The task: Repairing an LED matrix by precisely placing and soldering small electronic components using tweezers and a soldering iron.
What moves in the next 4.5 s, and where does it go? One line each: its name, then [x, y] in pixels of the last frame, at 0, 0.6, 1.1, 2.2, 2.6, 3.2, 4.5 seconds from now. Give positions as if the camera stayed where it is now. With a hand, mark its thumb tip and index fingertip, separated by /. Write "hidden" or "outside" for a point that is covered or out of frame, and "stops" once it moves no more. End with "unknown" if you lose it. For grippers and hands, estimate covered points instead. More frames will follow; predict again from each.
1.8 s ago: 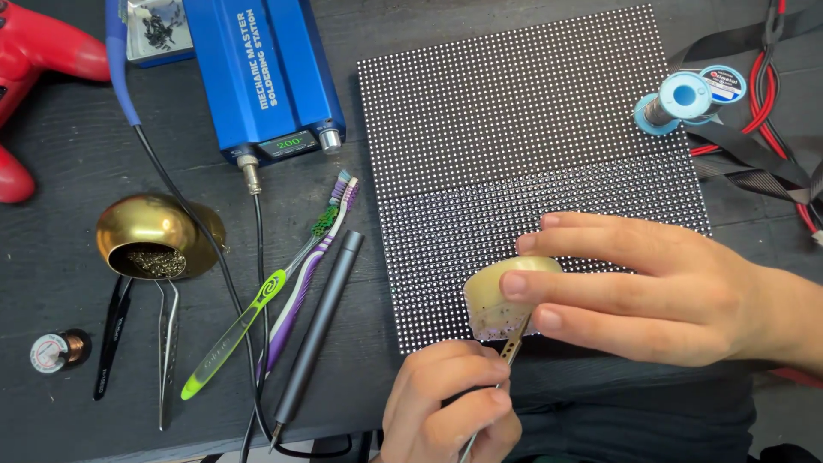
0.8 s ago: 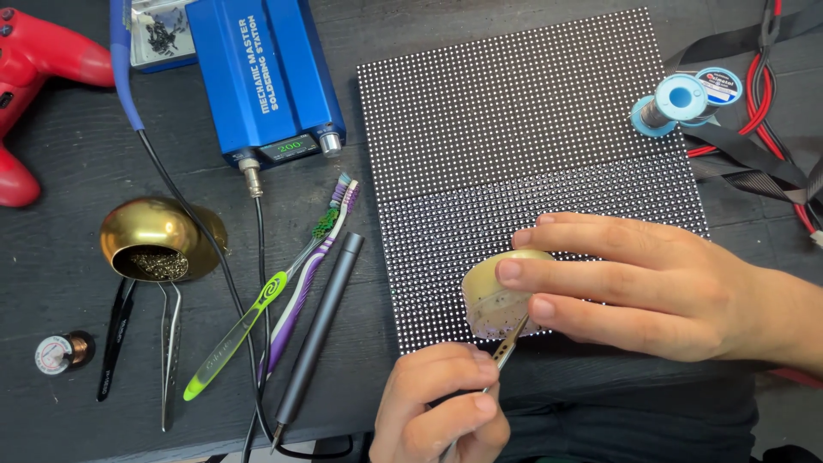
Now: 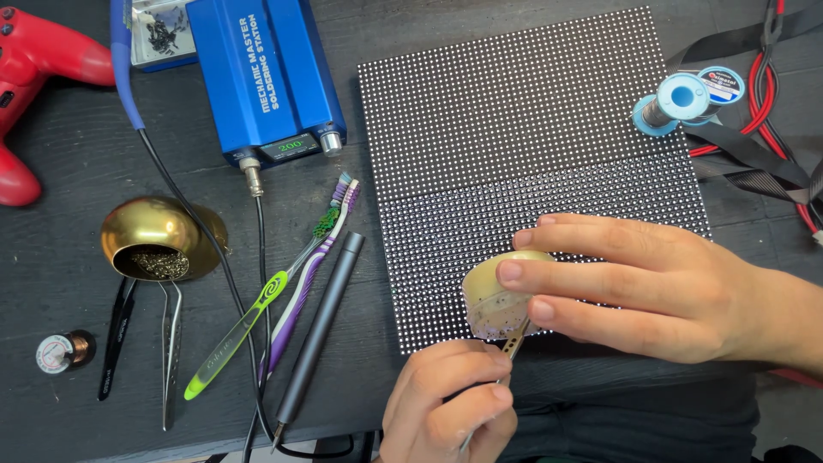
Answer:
round yellowish flux cup: [502, 295] [555, 181] [559, 165] stops
straight silver tweezers with perforated grip: [502, 367] [490, 389] [494, 365] [494, 386] [499, 390] [473, 411] [385, 434]
left hand: [503, 382]/[504, 389] [477, 418]/[495, 430] [511, 420]/[519, 412] [499, 439]/[497, 419] [490, 422]/[495, 435] [482, 425]/[464, 435] outside
right hand: [552, 313]/[536, 303] [550, 235]/[585, 134] [565, 309]/[553, 267] [562, 369]/[567, 325] [591, 282]/[620, 243] [656, 213]/[706, 206] [667, 415]/[597, 417]

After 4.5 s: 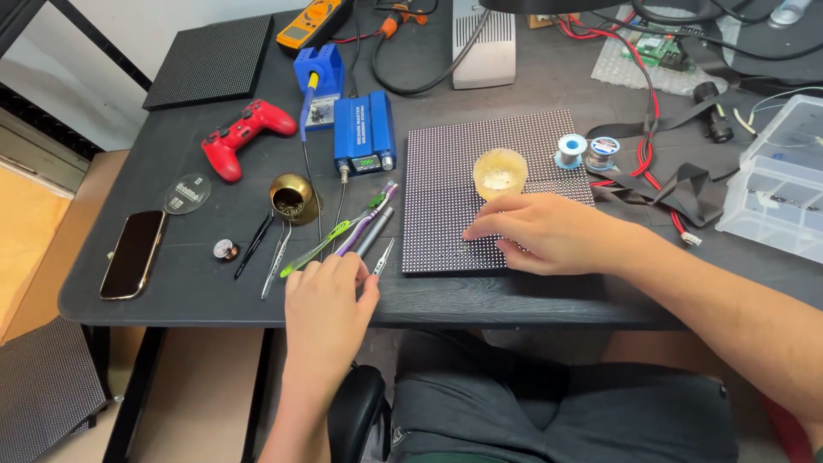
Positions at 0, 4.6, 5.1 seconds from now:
right hand: [504, 243]/[470, 236] [789, 407]/outside outside

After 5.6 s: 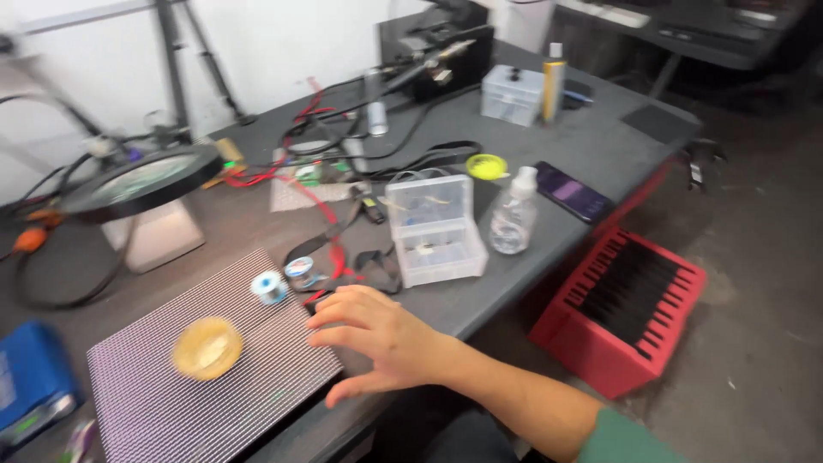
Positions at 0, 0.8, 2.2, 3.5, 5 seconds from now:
right hand: [330, 406]/[313, 343] [282, 408]/[263, 366] [285, 422]/[262, 378] outside outside

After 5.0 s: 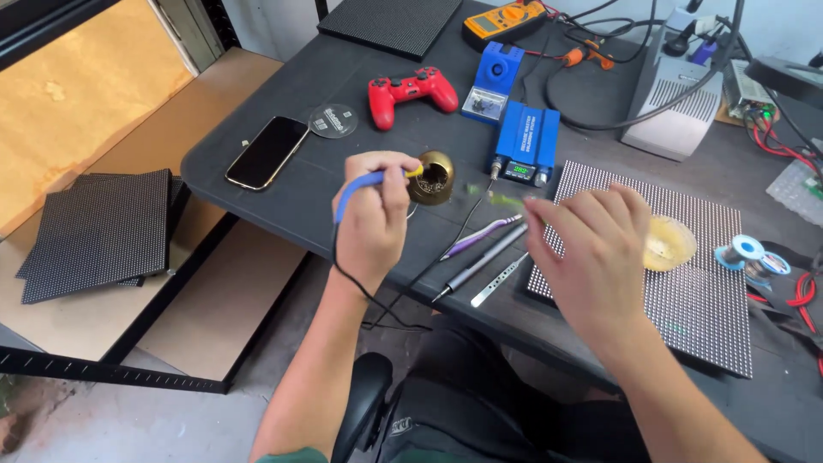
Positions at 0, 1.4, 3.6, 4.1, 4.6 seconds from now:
blue and yellow soldering iron: [383, 177] [676, 337] hidden hidden hidden
green toothbrush: [521, 206] [458, 176] stops
left hand: [391, 170]/[408, 165] [671, 376]/[635, 381] unknown
right hand: [527, 208]/[528, 206] [626, 381]/[635, 329] unknown

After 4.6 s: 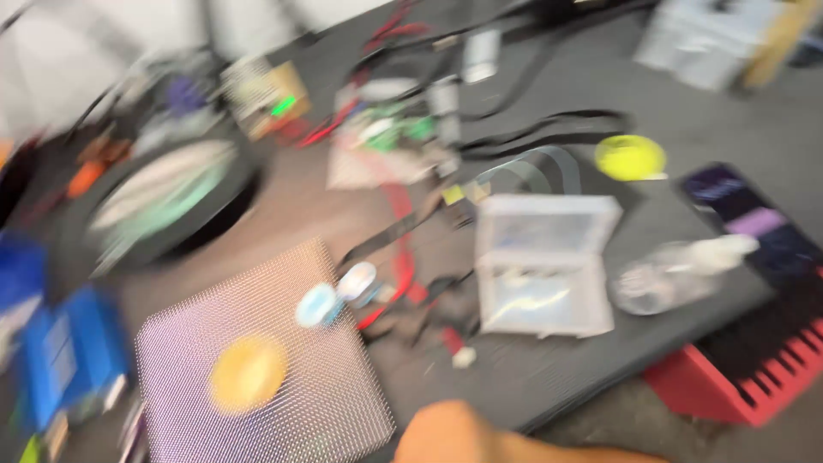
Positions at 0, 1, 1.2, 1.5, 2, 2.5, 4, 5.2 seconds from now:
light blue solder spool: [320, 306] [326, 328] [314, 381] outside [330, 275] [336, 241] stops
blue solder spool with printed label: [359, 283] [359, 283] [359, 283] [359, 283] [359, 283] [359, 283] outside outside
left hand: [63, 458]/[82, 399] outside outside outside outside outside outside outside
right hand: outside [287, 383]/[266, 362] [238, 454]/[223, 431] outside [281, 308]/[276, 284] [297, 315]/[310, 295] outside outside

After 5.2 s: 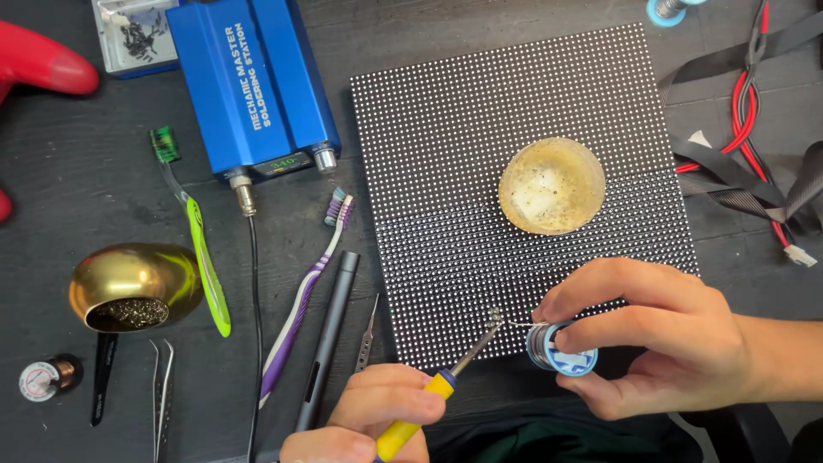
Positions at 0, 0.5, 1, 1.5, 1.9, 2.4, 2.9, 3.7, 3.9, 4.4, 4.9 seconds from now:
left hand: [422, 428]/[359, 443] [399, 444]/[366, 442] [389, 452]/[367, 442] [395, 445]/[369, 441] [400, 444]/[371, 441] [399, 451]/[371, 443] stops

